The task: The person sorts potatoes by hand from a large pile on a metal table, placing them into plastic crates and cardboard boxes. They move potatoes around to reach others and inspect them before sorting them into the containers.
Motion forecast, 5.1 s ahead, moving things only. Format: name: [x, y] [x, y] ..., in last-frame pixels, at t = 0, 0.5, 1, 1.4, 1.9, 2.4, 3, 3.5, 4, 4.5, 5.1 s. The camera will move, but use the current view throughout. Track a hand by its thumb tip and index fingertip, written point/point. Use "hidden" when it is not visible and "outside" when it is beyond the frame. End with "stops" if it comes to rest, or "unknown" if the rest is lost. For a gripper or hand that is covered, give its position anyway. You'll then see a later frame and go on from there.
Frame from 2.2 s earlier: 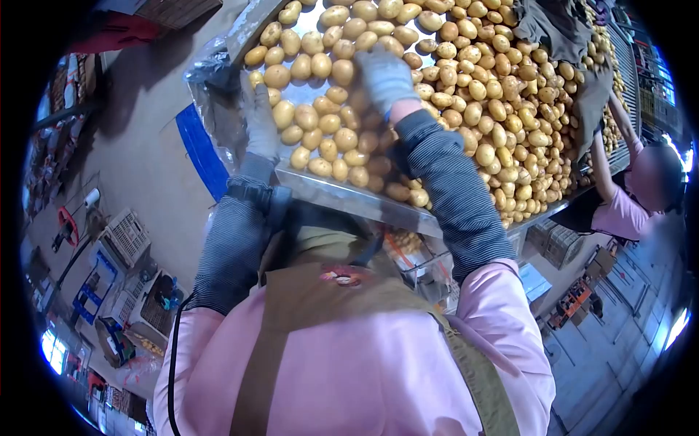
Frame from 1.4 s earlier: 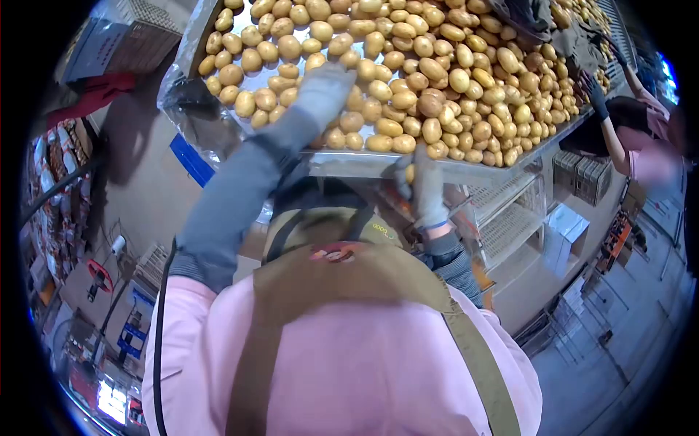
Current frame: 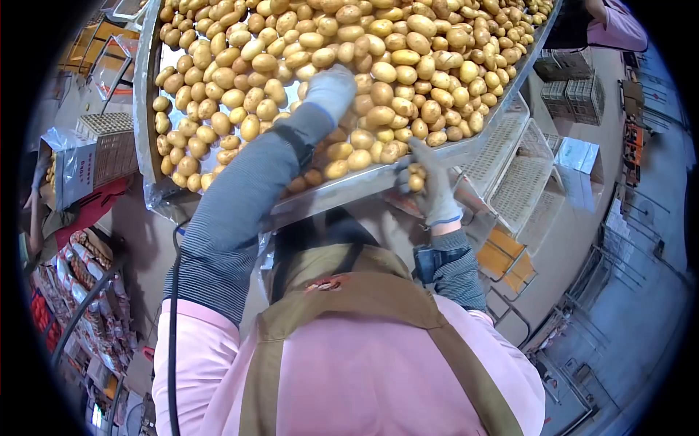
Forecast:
handful of small potatoes: [416, 178] [375, 172] [400, 177] [402, 191] [455, 195] [488, 243] [488, 234] hidden hidden hidden hidden
small yellow potato: hidden hidden [334, 87] [386, 118] [454, 167] hidden hidden hidden hidden hidden hidden
left hand: [340, 83]/[339, 77] [362, 143]/[352, 124] [345, 94]/[335, 86] [368, 52]/[347, 47] [455, 169]/[448, 161] [490, 230]/[490, 212] [438, 235]/[447, 218] [222, 206]/[215, 195] [188, 201]/[195, 183] [199, 195]/[195, 187] [200, 194]/[191, 191]
right hand: [412, 152]/[406, 141] [376, 159]/[365, 139] [406, 150]/[378, 139] [416, 158]/[383, 159] [471, 177]/[451, 157] [496, 237]/[495, 224] [479, 227]/[487, 215] [438, 102]/[460, 89] [303, 64]/[306, 48] [296, 131]/[309, 82] [249, 106]/[241, 98]

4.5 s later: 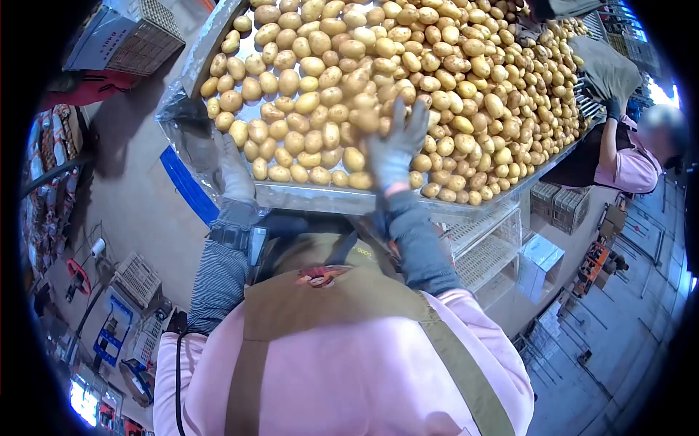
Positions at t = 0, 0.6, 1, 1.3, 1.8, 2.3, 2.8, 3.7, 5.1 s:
oval yellow potato: hidden hidden [361, 87] [441, 254] hidden hidden hidden hidden hidden
handful of large potatoes: hidden hidden hidden hidden hidden hidden [398, 142] [403, 157] [410, 176]
large yellow potato: hidden hidden hidden hidden hidden hidden [502, 111] [413, 152] hidden
left hand: [229, 136]/[224, 126] [233, 136]/[220, 128] [230, 134]/[220, 126] [227, 137]/[222, 129] [323, 125]/[323, 111] [394, 147]/[404, 134] [405, 144]/[406, 132] [409, 130]/[417, 137] [424, 141]/[429, 163]
right hand: [361, 133]/[401, 101] [331, 85]/[328, 73] [355, 105]/[357, 78] [436, 249]/[438, 239] [445, 189]/[446, 178] [468, 243]/[465, 234] [498, 129]/[507, 119] [448, 114]/[457, 101] [469, 267]/[479, 254]

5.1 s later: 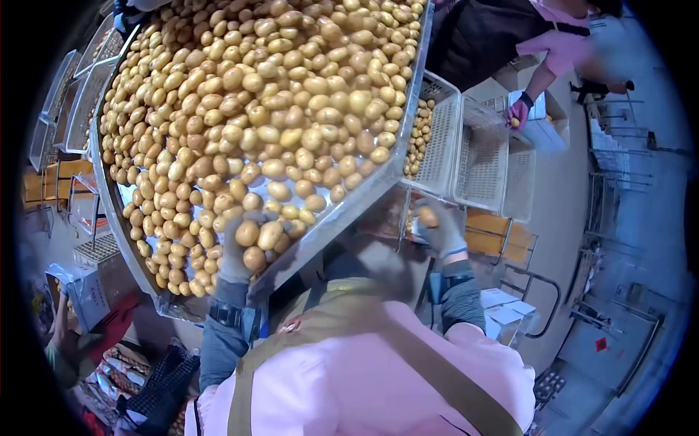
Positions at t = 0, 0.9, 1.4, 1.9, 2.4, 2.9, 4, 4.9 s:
handful of large potatoes: [258, 241] [384, 205] [479, 217] hidden hidden hidden hidden hidden
brownish potato: [428, 217] [494, 178] hidden hidden hidden hidden hidden hidden
left hand: [236, 214]/[266, 213] [379, 177]/[396, 184] [422, 177]/[418, 162] [332, 204]/[330, 192] [237, 290]/[227, 279] [179, 306]/[179, 292] [188, 292]/[179, 294] [131, 199]/[124, 190]
right hand: [416, 223]/[416, 203] [466, 208]/[463, 195] [503, 208]/[490, 195] [523, 150]/[522, 144] [359, 174]/[348, 173] [195, 235]/[181, 215] [189, 228]/[179, 218] [218, 271]/[204, 254]

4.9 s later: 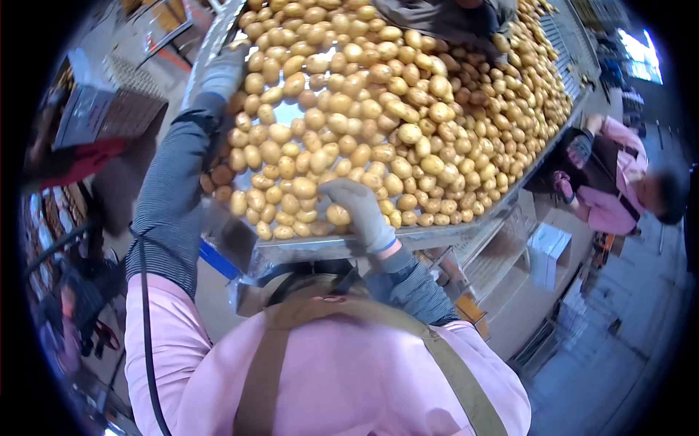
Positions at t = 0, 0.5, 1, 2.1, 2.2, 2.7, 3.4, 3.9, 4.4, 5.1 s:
handful of large potatoes: [339, 215] [370, 226] [372, 199] [367, 188] [369, 187] [368, 178] [373, 178] [417, 231] [482, 267] [485, 245]
left hand: [245, 60]/[243, 45] [297, 106]/[315, 83] [371, 160]/[383, 132] outside [368, 13]/[358, 5] outside [340, 123]/[345, 110] [443, 169]/[451, 148] [473, 205]/[483, 191] [508, 214]/[513, 198]
right hand: [326, 220]/[322, 193] [355, 227]/[365, 200] [351, 210]/[363, 173] [396, 174]/[367, 161] [392, 173]/[366, 161] [350, 169]/[355, 162] [374, 167]/[357, 158] [422, 244]/[407, 217] [496, 259]/[487, 243] [497, 244]/[496, 233]

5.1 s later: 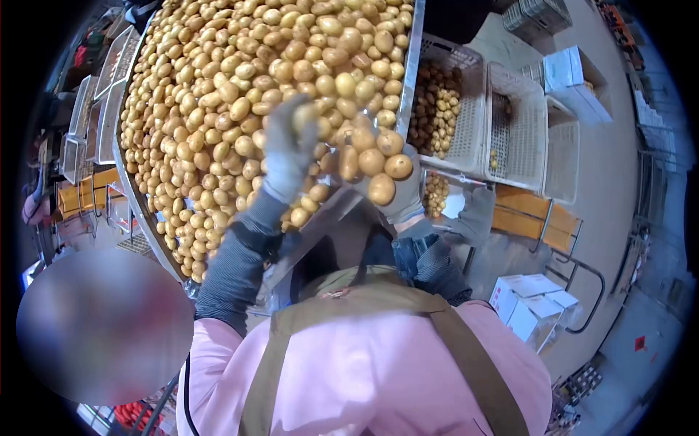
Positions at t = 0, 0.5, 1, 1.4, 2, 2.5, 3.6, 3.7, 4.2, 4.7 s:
handful of large potatoes: [377, 161] [482, 204] [633, 147] [622, 99] hidden hidden hidden hidden hidden hidden
round yellow potato: hidden hidden hidden hidden hidden hidden [214, 292] [209, 294] [208, 292] [217, 278]
left hand: [320, 122]/[309, 102] [484, 199]/[494, 173] [476, 154]/[476, 124] [371, 167]/[360, 138] [231, 299]/[223, 293] [200, 283]/[193, 281] [224, 289]/[207, 284] [218, 289]/[204, 286] [208, 290]/[206, 286] [222, 275]/[207, 278]
right hand: [384, 149]/[375, 139] [492, 198]/[485, 179] [639, 154]/[635, 142] [578, 127]/[572, 118] [301, 199]/[296, 190] [227, 263]/[206, 259] [182, 260]/[172, 250] [205, 274]/[195, 270] [179, 249]/[167, 243] [194, 249]/[178, 243]

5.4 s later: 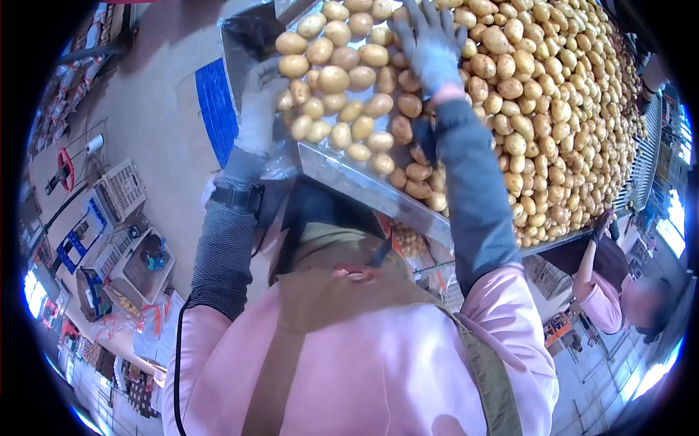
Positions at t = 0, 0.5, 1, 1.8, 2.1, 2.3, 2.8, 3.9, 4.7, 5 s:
left hand: [282, 74]/[278, 61] [291, 85]/[286, 64] [258, 124]/[243, 117] [329, 57]/[336, 49] [417, 53]/[419, 35] [408, 45]/[412, 27] [417, 158]/[438, 157] [436, 237]/[435, 227] [442, 182]/[447, 164] [344, 102]/[347, 93]
right hand: [391, 30]/[399, 12] [374, 119]/[381, 89] [322, 75]/[322, 59] [431, 16]/[437, 9] [439, 72]/[444, 57] [428, 191]/[432, 165] [460, 284]/[464, 280] [471, 203]/[482, 196] [496, 244]/[498, 233] [449, 200]/[450, 188]

